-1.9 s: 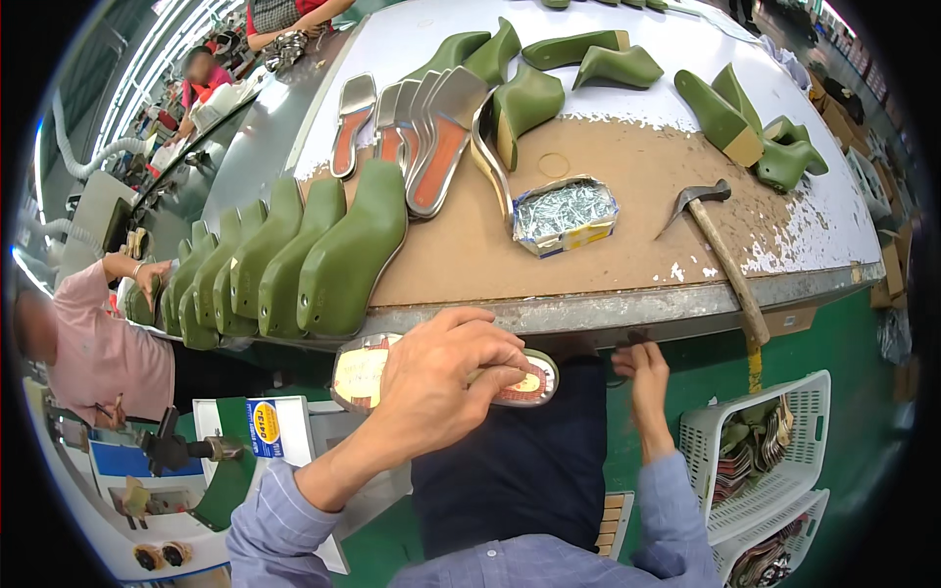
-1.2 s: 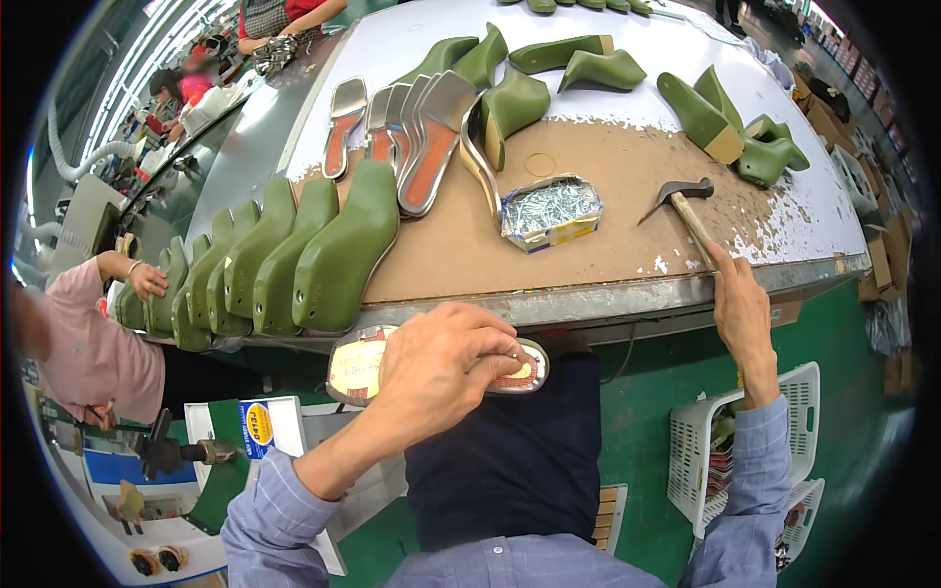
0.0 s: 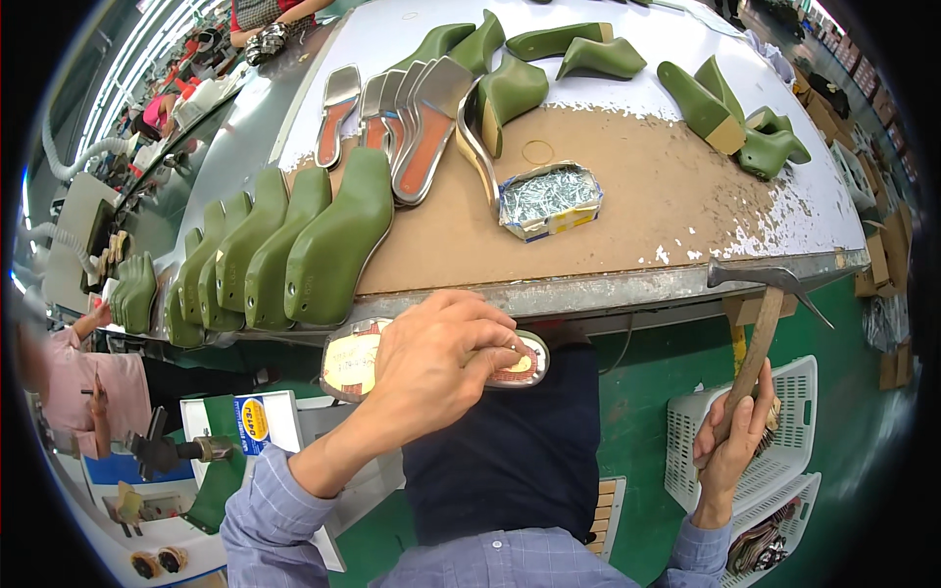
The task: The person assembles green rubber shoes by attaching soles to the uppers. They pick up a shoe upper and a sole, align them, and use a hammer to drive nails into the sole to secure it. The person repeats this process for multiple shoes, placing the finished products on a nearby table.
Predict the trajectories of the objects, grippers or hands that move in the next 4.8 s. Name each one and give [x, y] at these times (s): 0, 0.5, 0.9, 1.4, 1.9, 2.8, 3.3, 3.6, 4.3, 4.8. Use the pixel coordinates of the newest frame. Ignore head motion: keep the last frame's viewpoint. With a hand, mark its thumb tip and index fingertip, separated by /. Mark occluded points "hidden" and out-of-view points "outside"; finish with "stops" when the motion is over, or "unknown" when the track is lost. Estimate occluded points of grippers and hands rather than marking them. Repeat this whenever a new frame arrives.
wooden-handled hammer: [759, 341] [744, 347] [696, 361] [679, 356] [684, 377] [612, 375] [614, 347] [723, 242] stops
green shoe last with insole: [435, 359] [436, 360] [432, 358] [431, 356] [435, 357] [440, 357] [433, 357] [445, 296] [434, 200] [432, 210]
green shoe last: [510, 96] [510, 96] [510, 96] [510, 96] [510, 96] [510, 96] [510, 96] [510, 96] [523, 54] [641, 124]
silver and orange insole: [475, 148] [475, 148] [475, 148] [475, 148] [475, 148] [475, 148] [475, 148] [475, 148] [475, 148] [494, 46]
left hand: [506, 357]/[512, 349] [506, 359]/[512, 350] [509, 357]/[510, 349] [513, 373]/[508, 338] [494, 390]/[480, 331] [503, 383]/[474, 332] [500, 385]/[470, 331] [494, 350]/[449, 266] [425, 207]/[399, 179] [475, 34]/[462, 44]
right hand: [753, 396]/[762, 360] [731, 412]/[746, 367] [693, 450]/[717, 394] [685, 436]/[706, 378] [681, 444]/[709, 398] [670, 438]/[686, 391] [646, 412]/[644, 368] [730, 289]/[733, 266] [555, 80]/[557, 90] [662, 57]/[673, 67]

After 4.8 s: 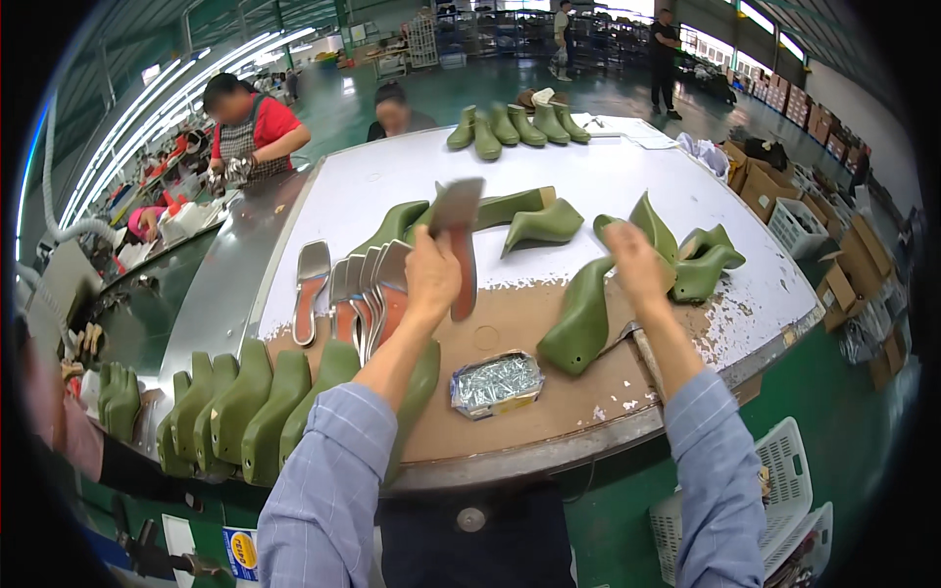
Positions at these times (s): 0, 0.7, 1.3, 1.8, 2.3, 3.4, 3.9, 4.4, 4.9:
wooden-handled hammer: [644, 350] [644, 350] [644, 350] [644, 350] [644, 350] [644, 350] [644, 350] [659, 372] [653, 467]
green shoe last: [584, 309] [420, 343] [398, 552] [380, 542] [400, 538] [410, 548] [406, 546] [419, 538] [422, 541]
silver and orange insole: [459, 243] [434, 275] [399, 519] [391, 551] [425, 520] [435, 518] [408, 518] stops
left hand: [442, 229]/[432, 235] [404, 311]/[454, 295] [324, 499]/[317, 468] [299, 527]/[290, 492] [429, 465]/[451, 447] [518, 365]/[521, 357] [451, 501]/[453, 489] [463, 516]/[466, 509] [468, 519]/[469, 514]
right hand: [607, 229]/[620, 228] [430, 380]/[456, 292] [469, 552]/[467, 512] [484, 548]/[463, 518] [489, 528]/[465, 494] [476, 532]/[464, 496] [476, 531]/[461, 495] [682, 398]/[675, 373] [666, 491]/[681, 446]

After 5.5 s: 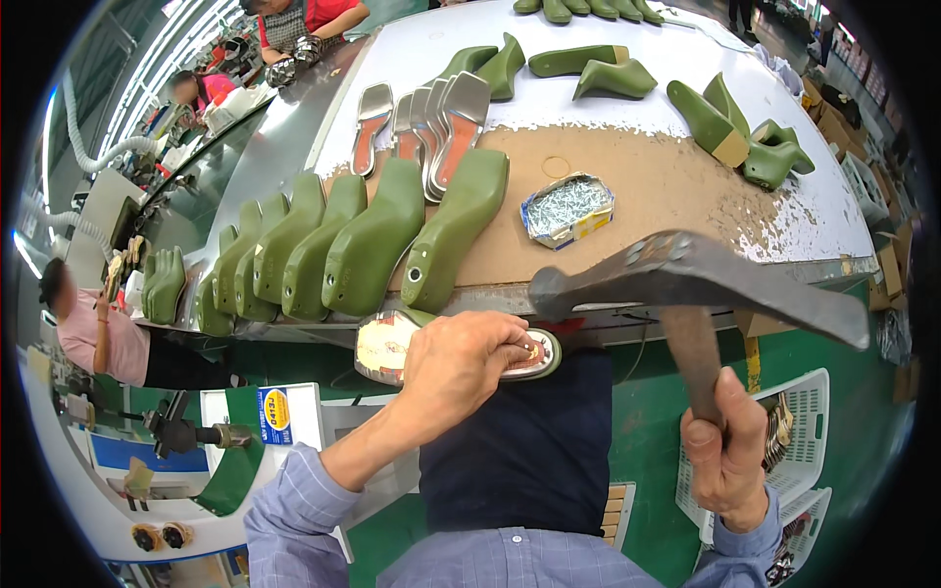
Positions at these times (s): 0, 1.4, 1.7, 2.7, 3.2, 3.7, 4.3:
wooden-handled hammer: [694, 350] [703, 325] [615, 389] [716, 235] stops
small box of nails: [568, 210] [568, 210] [568, 210] [567, 211] [623, 174] stops
green shoe last: [457, 350] [459, 351] [461, 348] [419, 238] [537, 206] [525, 223] [525, 223]
silver and orange insole: [454, 350] [457, 351] [459, 348] [299, 246] hidden hidden hidden
left hand: [523, 352]/[520, 342] [494, 385]/[498, 334] [497, 382]/[499, 332] [429, 268]/[371, 190] [521, 242]/[477, 231] [453, 140]/[435, 161] [360, 151]/[342, 155]
right hand: [681, 428]/[702, 372] [706, 404]/[731, 355] [654, 446]/[659, 398] [589, 242]/[595, 208] [641, 207]/[651, 195] [645, 207]/[658, 192] [737, 152]/[752, 144]

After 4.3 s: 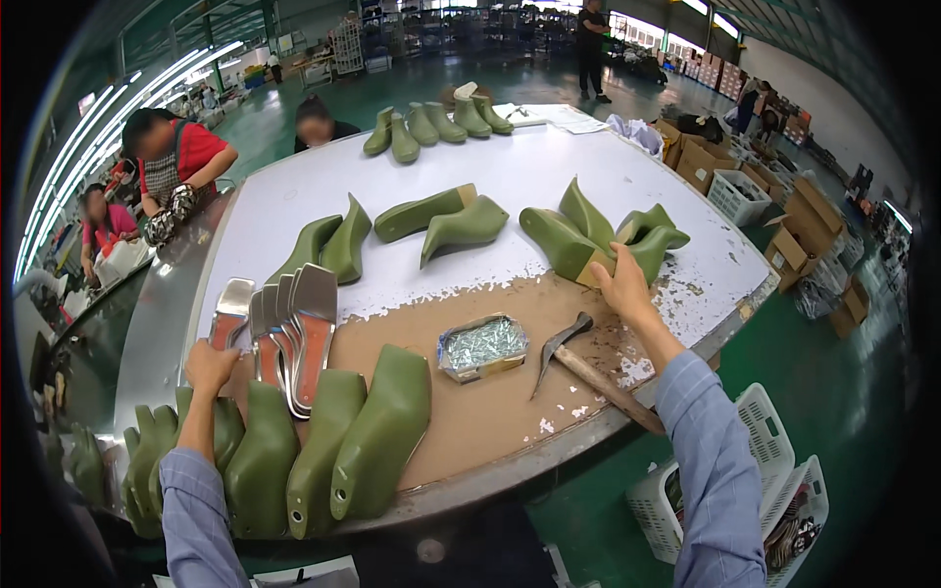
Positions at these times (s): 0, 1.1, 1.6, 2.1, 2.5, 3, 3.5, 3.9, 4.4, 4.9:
green shoe last with tan toe: [566, 245] [561, 410] [496, 468] [263, 385] [250, 420] outside [313, 569] [518, 564] hidden hidden
silver and orange insole: [226, 319] [166, 285] [201, 268] [225, 361] [145, 372] [170, 567] [225, 493] hidden hidden hidden
silver and orange insole: hidden [197, 304] [218, 333] [225, 395] stops
green shoe last with insole: [151, 459] [151, 459] [151, 459] [151, 459] [151, 459] [151, 459] [151, 459] [133, 488] hidden hidden
green shoe last with insole: [135, 478] [135, 478] [135, 478] [135, 478] [135, 478] [135, 478] [135, 478] [132, 496] [113, 484] [100, 472]
left hand: [222, 352]/[207, 356] [163, 291]/[177, 276] [191, 276]/[206, 272] [219, 367]/[240, 363] [140, 384]/[154, 380] outside/[148, 525] [204, 547]/[157, 492] [165, 505]/[153, 513] [129, 491]/[126, 500] [123, 494]/[108, 491]
right hand: [591, 265]/[606, 247] [680, 438]/[652, 421] [642, 495]/[604, 469] [386, 399]/[359, 401] [310, 405]/[302, 417] [228, 575]/[232, 535] outside/[395, 570] outside/[491, 575] [562, 555]/[504, 477] [552, 514]/[534, 449]

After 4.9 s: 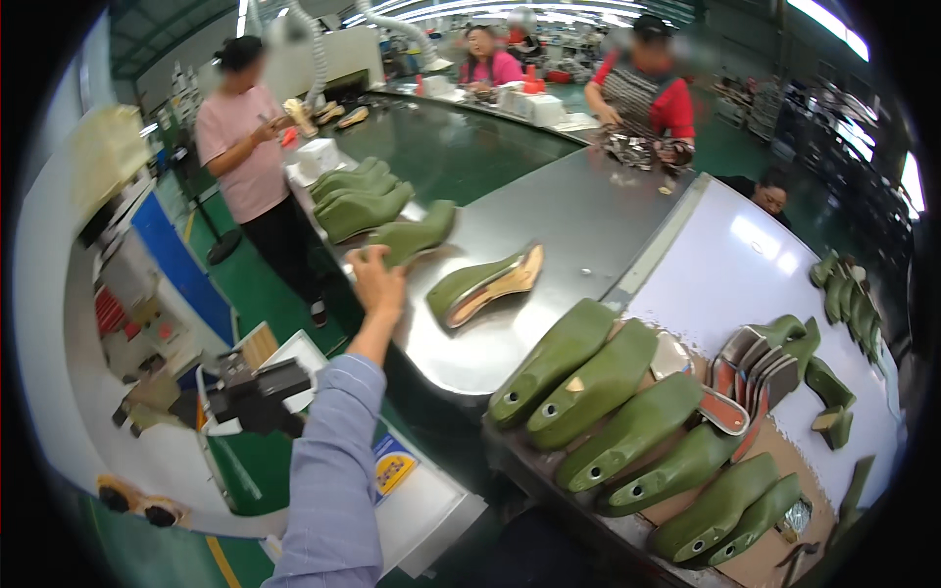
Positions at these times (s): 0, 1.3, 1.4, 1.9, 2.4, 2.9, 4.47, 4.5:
green shoe last with insole: [715, 507] [715, 507] [715, 507] [715, 507] [715, 507] [742, 491] [630, 305] [630, 305]
green shoe last: [754, 519] [754, 519] [754, 519] [754, 519] [754, 519] [761, 518] [674, 352] [674, 352]
silver and orange insole: [701, 387] [701, 387] [701, 387] [701, 387] [701, 387] [701, 387] [543, 237] [548, 238]
green shoe last with insole: [669, 469] [669, 469] [669, 469] [669, 469] [523, 335] [527, 346] stops
green shoe last with insole: [629, 432] [629, 432] [629, 432] [629, 432] [492, 310] [489, 325] stops
green shoe last with insole: [593, 385] [603, 372] [591, 357] [482, 285] stops
green shoe last with insole: [551, 362] [575, 340] [565, 327] [446, 272] stops
left hand: [397, 270]/[383, 250] [570, 406]/[539, 371] [556, 376]/[529, 347] [648, 504]/[625, 471] [492, 357]/[468, 332] [724, 553]/[715, 527] [540, 229]/[528, 227] [548, 216]/[535, 217]

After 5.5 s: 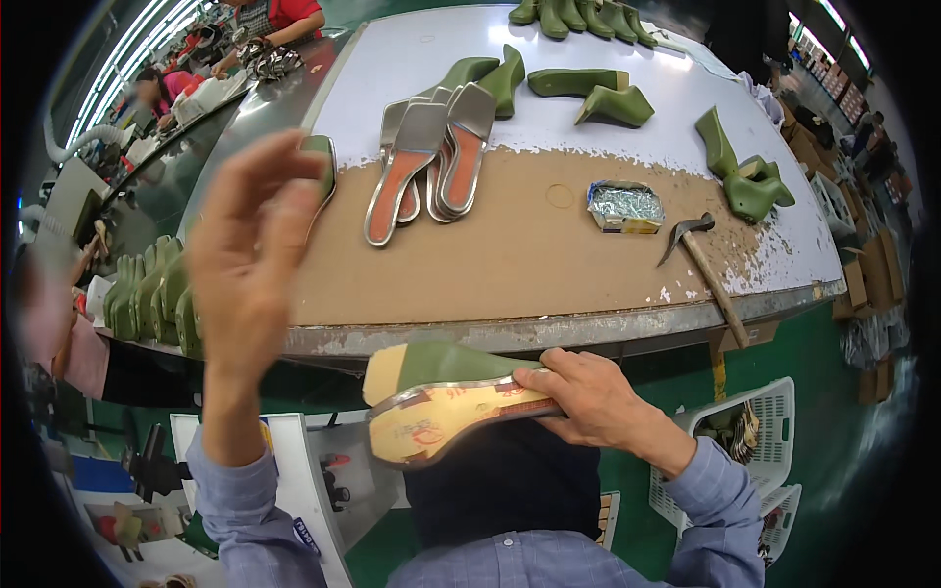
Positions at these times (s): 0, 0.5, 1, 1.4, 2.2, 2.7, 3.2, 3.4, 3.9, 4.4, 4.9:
wooden-handled hammer: [709, 276] [709, 276] [709, 276] [709, 276] [709, 276] [713, 274] [672, 366] [672, 372] [679, 395] [690, 369] [679, 392]
green shoe last with tan toe: [456, 370] [492, 372] [479, 370] [492, 368] [447, 386] [447, 385] [450, 384] [446, 384] [443, 385] [467, 387] [483, 388]
silver and orange insole: [448, 415] [491, 398] [484, 402] [489, 396] [475, 408] [474, 409] [477, 408] [474, 408] [471, 409] [472, 391] [483, 391]
left hand: [302, 188]/[298, 141] [609, 218]/[605, 211] [574, 229]/[569, 219] [578, 215]/[570, 210] [522, 380]/[518, 375] [539, 377]/[530, 372] [539, 379]/[533, 373] [545, 383]/[535, 377] [552, 388]/[535, 377] [503, 424]/[513, 365] [517, 415]/[508, 361]
right hand: [539, 422]/[517, 372] [531, 419]/[507, 372] [534, 416]/[510, 372] [526, 416]/[503, 371] [649, 327]/[674, 276] [724, 313]/[728, 277] [687, 431]/[694, 386] [686, 437]/[694, 391] [687, 454]/[700, 412] [705, 415]/[697, 380] [674, 444]/[697, 406]

